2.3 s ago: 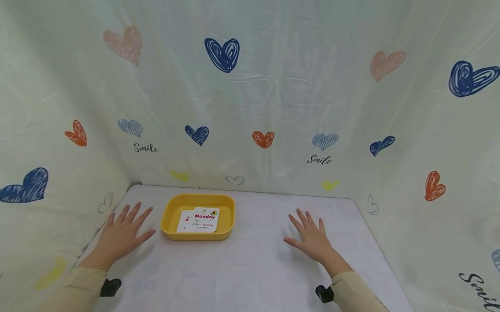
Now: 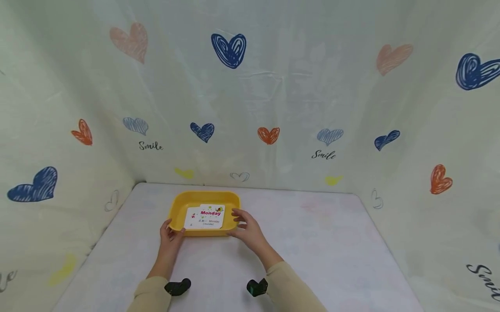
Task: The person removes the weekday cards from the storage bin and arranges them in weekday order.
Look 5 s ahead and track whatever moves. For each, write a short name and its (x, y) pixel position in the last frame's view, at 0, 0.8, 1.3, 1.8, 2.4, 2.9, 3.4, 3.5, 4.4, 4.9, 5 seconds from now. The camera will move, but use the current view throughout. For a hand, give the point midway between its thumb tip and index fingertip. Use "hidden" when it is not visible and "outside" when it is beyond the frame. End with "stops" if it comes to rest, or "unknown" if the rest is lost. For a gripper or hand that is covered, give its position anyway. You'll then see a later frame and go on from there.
Monday card: (211, 217) (211, 217) (210, 216) (210, 216) (204, 216) (198, 217) (194, 218) stops
right hand: (225, 221) (214, 213) (210, 212) (211, 215) (208, 215) (204, 215) (200, 216) stops

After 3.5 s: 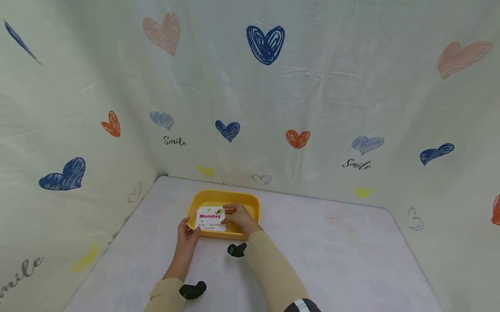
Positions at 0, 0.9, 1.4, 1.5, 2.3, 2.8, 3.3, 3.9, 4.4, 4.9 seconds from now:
yellow plastic bin: (224, 215) (224, 215) (224, 214) (224, 214) (224, 214) (224, 214) (223, 215) (225, 215) (232, 215) (241, 216)
Monday card: (211, 218) (210, 218) (210, 218) (211, 218) (212, 217) (210, 218) (212, 215) (226, 211) (259, 213) (290, 217)
left hand: (190, 224) (190, 221) (190, 221) (190, 221) (190, 220) (190, 220) (190, 220) (192, 221) (199, 221) (209, 220)
right hand: (218, 217) (215, 221) (216, 218) (217, 218) (218, 217) (218, 215) (220, 208) (236, 206) (270, 209) (302, 215)

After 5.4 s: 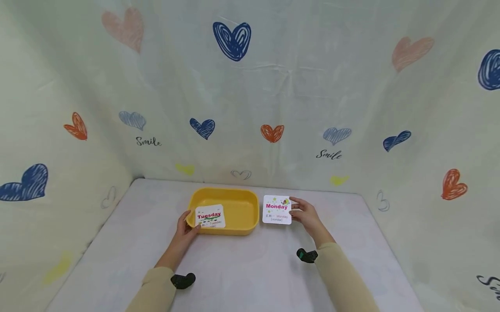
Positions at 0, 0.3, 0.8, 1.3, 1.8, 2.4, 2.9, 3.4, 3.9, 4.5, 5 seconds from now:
Tuesday card: (210, 217) (210, 217) (210, 217) (210, 217) (210, 217) (210, 217) (210, 217) (210, 217) (210, 217) (194, 212) (194, 212)
right hand: (288, 207) (286, 209) (288, 207) (289, 208) (290, 209) (279, 207) (260, 202) (240, 205) (223, 210) (217, 213) (215, 215)

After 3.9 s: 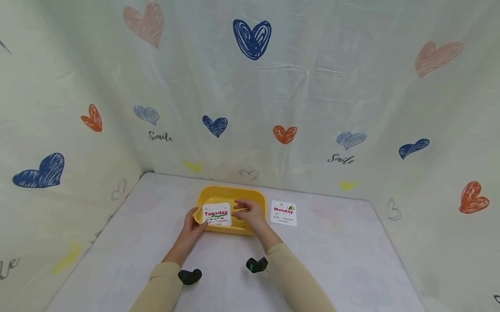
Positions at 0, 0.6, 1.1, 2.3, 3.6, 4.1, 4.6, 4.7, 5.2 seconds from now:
Tuesday card: (216, 215) (217, 214) (217, 214) (217, 215) (218, 214) (219, 214) (226, 213) (229, 213) (239, 208)
right hand: (231, 209) (225, 212) (222, 214) (223, 213) (226, 212) (227, 211) (234, 208) (237, 207) (248, 201)

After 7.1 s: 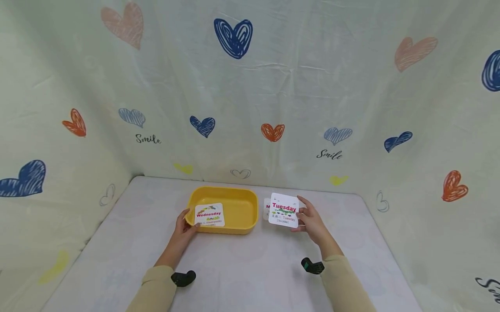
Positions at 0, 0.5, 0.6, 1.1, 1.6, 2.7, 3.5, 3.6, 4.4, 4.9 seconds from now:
Tuesday card: (284, 211) (295, 212) (296, 211) (302, 211) (303, 215) stops
right hand: (296, 206) (306, 210) (308, 210) (311, 212) (313, 215) (314, 219) stops

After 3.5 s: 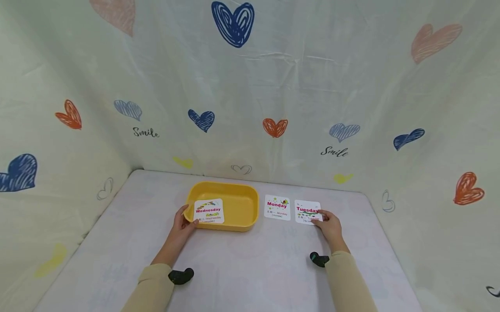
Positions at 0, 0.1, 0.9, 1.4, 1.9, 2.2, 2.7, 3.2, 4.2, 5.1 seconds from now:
right hand: (316, 219) (315, 218) (315, 219) (315, 220) (318, 217) (308, 216) (282, 212) (260, 208) (223, 207) (218, 210)

